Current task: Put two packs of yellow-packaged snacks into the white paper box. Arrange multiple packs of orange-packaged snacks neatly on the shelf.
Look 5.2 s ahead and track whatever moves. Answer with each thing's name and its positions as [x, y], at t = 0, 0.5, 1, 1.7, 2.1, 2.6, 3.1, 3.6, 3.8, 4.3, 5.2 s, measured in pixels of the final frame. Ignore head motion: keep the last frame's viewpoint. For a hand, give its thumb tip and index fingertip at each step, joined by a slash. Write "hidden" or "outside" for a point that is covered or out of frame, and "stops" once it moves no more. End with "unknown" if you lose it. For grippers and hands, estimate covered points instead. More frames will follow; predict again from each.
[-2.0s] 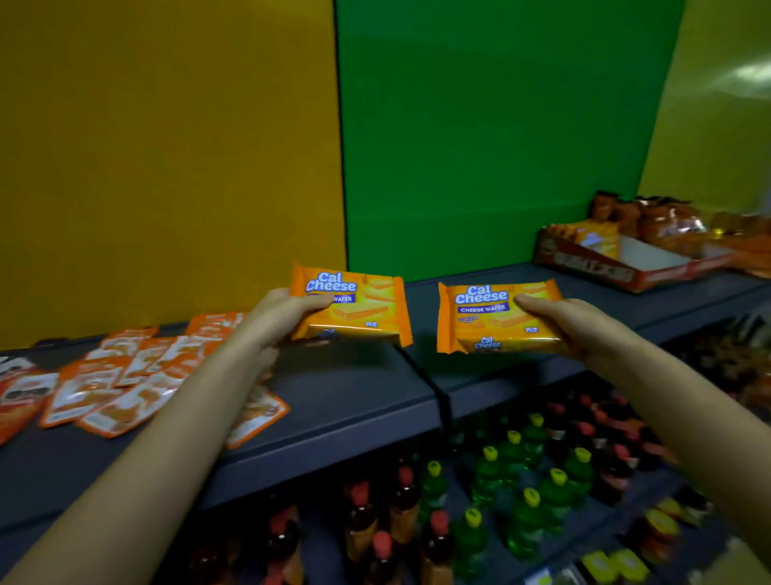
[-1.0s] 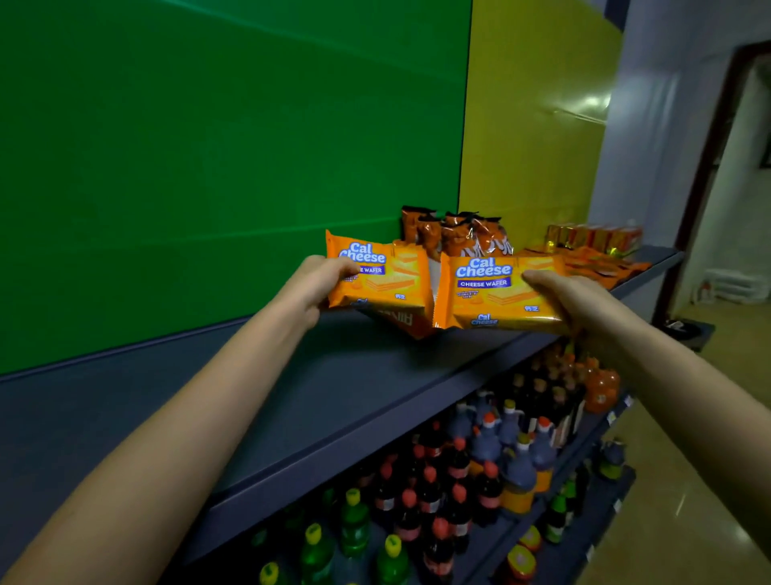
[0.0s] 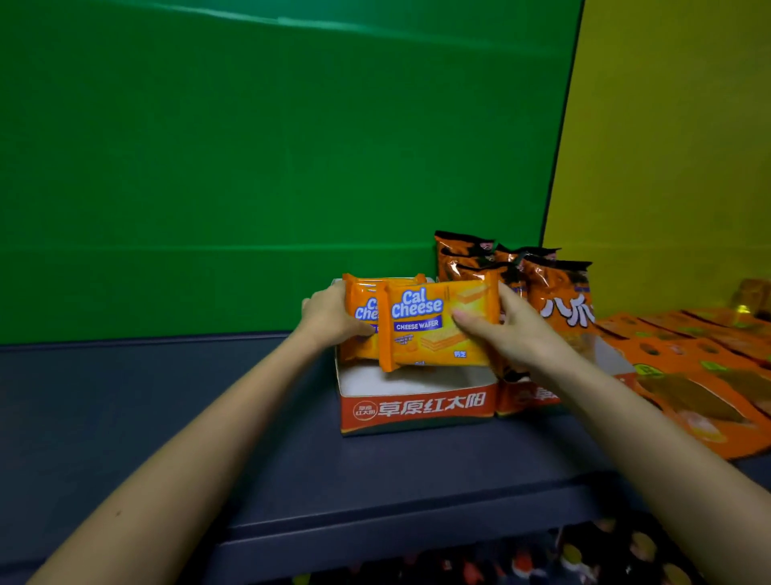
yellow Cal Cheese wafer pack: [366, 318] [393, 300] [382, 297] hidden hidden hidden hidden hidden hidden hidden hidden
yellow Cal Cheese wafer pack: [438, 323] [398, 343] [391, 341] hidden hidden hidden hidden hidden hidden hidden hidden
left hand: [373, 327]/[352, 295] [342, 313]/[340, 298] [294, 321]/[284, 305] outside unknown
right hand: [449, 310]/[457, 290] [415, 337]/[431, 306] [400, 322]/[404, 286] outside outside outside outside outside outside outside outside

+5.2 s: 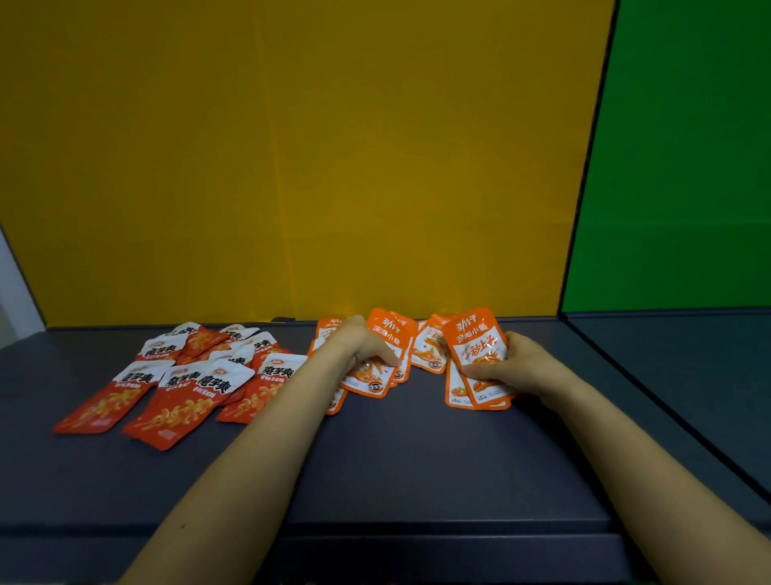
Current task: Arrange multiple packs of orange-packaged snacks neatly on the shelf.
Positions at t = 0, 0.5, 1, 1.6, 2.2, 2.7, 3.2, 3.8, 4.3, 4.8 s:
orange and white snack packet: [479, 355] [489, 347] [657, 368] outside [750, 316] [643, 320] [655, 319] [683, 331] [697, 335] hidden
orange and white snack packet: [461, 379] [466, 370] [597, 378] outside [717, 334] [628, 340] [641, 342] stops
orange and white snack packet: [377, 357] [360, 340] [489, 363] outside [695, 326] [667, 338] [660, 341] [659, 344] [668, 345] [757, 342]
orange and white snack packet: [398, 338] [368, 301] [477, 312] outside [624, 298] [598, 309] [591, 308] [596, 309] [609, 306] [706, 297]
orange and white snack packet: hidden [394, 330] [508, 333] hidden hidden [607, 328] [601, 326] [605, 331] [616, 328] [694, 323]
left hand: [403, 359]/[377, 337] [389, 333]/[376, 321] [506, 338]/[498, 332] outside [652, 305]/[648, 309] [626, 317]/[623, 321] [617, 317]/[616, 319] [624, 320]/[619, 319] [636, 317]/[625, 316] [726, 313]/[719, 314]
right hand: [459, 372]/[480, 351] [466, 360]/[486, 342] [620, 367]/[624, 357] outside [737, 318]/[722, 315] [641, 317]/[637, 322] [651, 313]/[648, 316] [682, 324]/[690, 331] [697, 317]/[715, 311] [716, 301]/[735, 322]

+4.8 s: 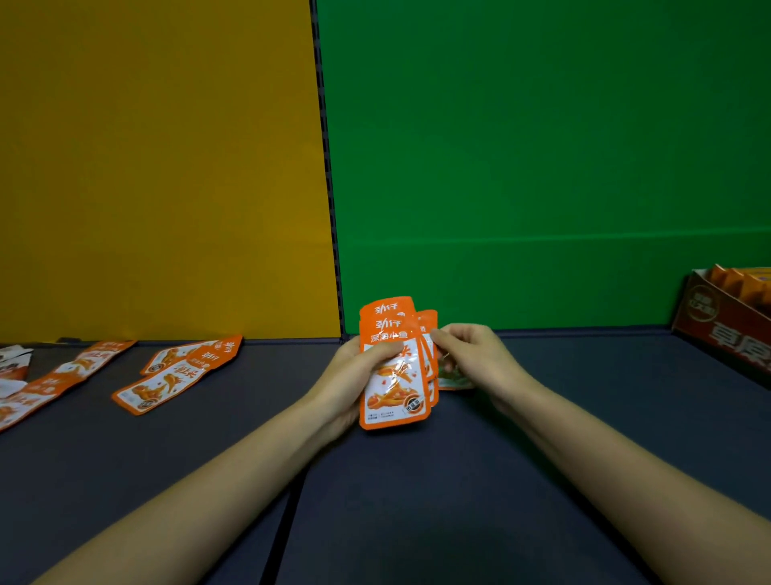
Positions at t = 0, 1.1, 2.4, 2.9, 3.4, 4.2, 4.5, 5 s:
orange and white snack packet: [393, 379] [374, 400] [385, 433] [393, 421] stops
orange and white snack packet: [390, 326] [381, 352] [461, 434] [463, 422] stops
orange and white snack packet: [428, 350] [492, 371] [498, 360] stops
orange and white snack packet: [171, 379] [171, 379] [171, 379] [171, 379] [171, 379] [225, 369] [245, 351] [224, 343]
orange and white snack packet: [176, 356] [176, 356] [176, 356] [176, 356] [176, 356] [189, 353] [222, 351] [140, 364]
left hand: [405, 343]/[409, 343] [393, 367]/[392, 368] [408, 403]/[354, 410] [259, 377]/[247, 385] [57, 394]/[43, 408] [155, 352]/[155, 340] [203, 356]/[199, 345] [134, 367]/[113, 338]
right hand: [427, 328]/[430, 352] [453, 331]/[458, 365] [481, 399]/[503, 429] [410, 374]/[435, 389] [169, 389]/[214, 402] [204, 370]/[228, 371] [227, 348]/[248, 344] [207, 340]/[226, 336]

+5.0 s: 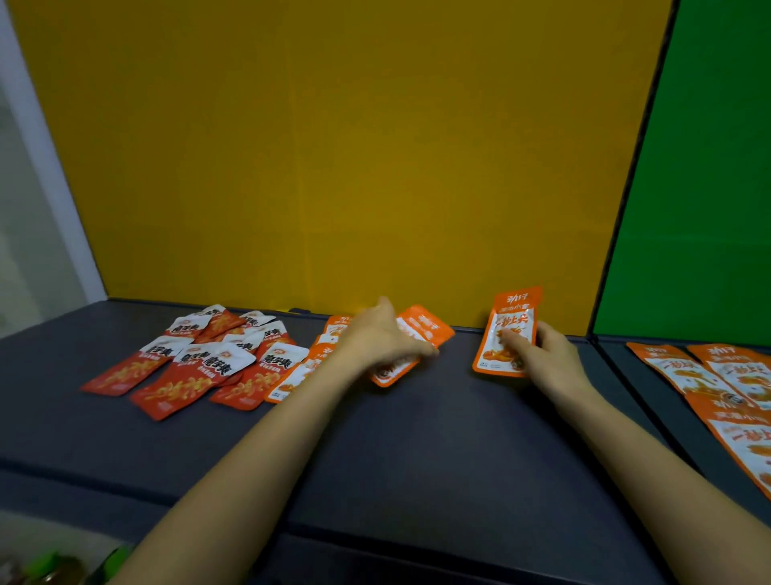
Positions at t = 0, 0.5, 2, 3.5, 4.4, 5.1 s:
orange and white snack packet: [508, 333] [499, 342] [497, 350] outside outside outside
orange and white snack packet: [410, 344] [334, 375] [353, 336] [746, 461] outside outside
orange and white snack packet: [298, 380] hidden [357, 359] outside outside outside
orange and white snack packet: [334, 330] [334, 330] [333, 320] outside outside hidden
left hand: [434, 348]/[391, 315] [362, 375]/[305, 345] [379, 341]/[349, 322] outside outside outside
right hand: [501, 328]/[504, 325] [493, 337]/[494, 329] [491, 348]/[500, 344] outside outside outside

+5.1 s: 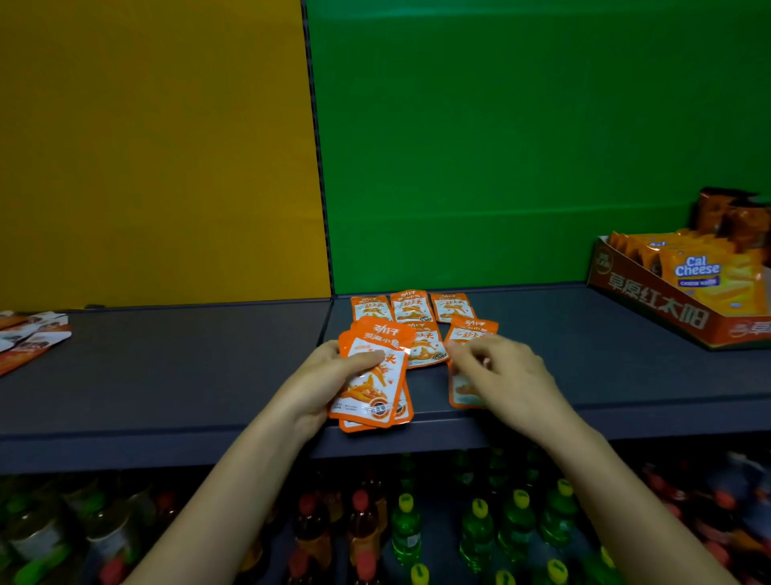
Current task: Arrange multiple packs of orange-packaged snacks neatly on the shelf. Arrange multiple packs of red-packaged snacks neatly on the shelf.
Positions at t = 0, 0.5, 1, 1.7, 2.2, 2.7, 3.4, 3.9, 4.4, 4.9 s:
orange and white snack packet: [375, 373] [411, 360] [427, 385] [425, 392] [427, 390] [429, 381] [416, 380] stops
orange and white snack packet: [385, 408] [350, 372] [367, 384] [372, 386] [368, 372] [373, 368] [376, 380] stops
orange and white snack packet: [466, 380] [466, 380] [466, 380] [486, 374] [484, 371] [477, 369] [473, 364] hidden hidden hidden
left hand: [387, 354]/[377, 351] [353, 339]/[357, 339] [365, 351]/[343, 355] [403, 383]/[373, 341] [434, 409]/[417, 358] [436, 412]/[422, 354] [394, 362]/[371, 332] [327, 339]/[322, 324] outside outside
right hand: [445, 333]/[460, 372] [427, 345]/[455, 371] [441, 359]/[458, 378] [468, 334]/[478, 317] [475, 356]/[474, 326] [463, 375]/[468, 335] [465, 385]/[456, 340] [405, 356]/[401, 318] [58, 400]/[77, 370] outside

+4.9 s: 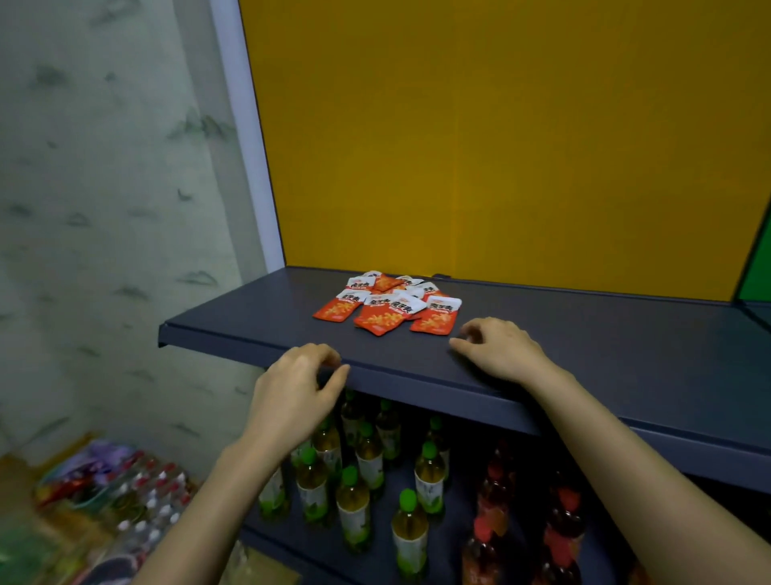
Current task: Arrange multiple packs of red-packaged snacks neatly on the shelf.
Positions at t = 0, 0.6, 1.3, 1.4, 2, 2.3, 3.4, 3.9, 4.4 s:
bunch of red snack packets: [387, 312] [391, 310] [391, 296] [375, 286] [341, 298] [344, 296] [458, 321] outside outside
bunch of red snack packets: [436, 315] [433, 314] [452, 313] [457, 301] [404, 299] [396, 302] [549, 346] outside outside
left hand: [349, 359]/[342, 359] [400, 305]/[367, 296] [396, 305]/[387, 284] [382, 293]/[380, 280] [349, 299]/[338, 290] [352, 300]/[339, 278] [461, 315]/[470, 305] outside outside
right hand: [448, 336]/[457, 335] [415, 303]/[455, 299] [438, 311]/[456, 304] [442, 298]/[454, 295] [398, 292]/[421, 286] [384, 299]/[415, 289] [541, 339]/[547, 336] outside outside

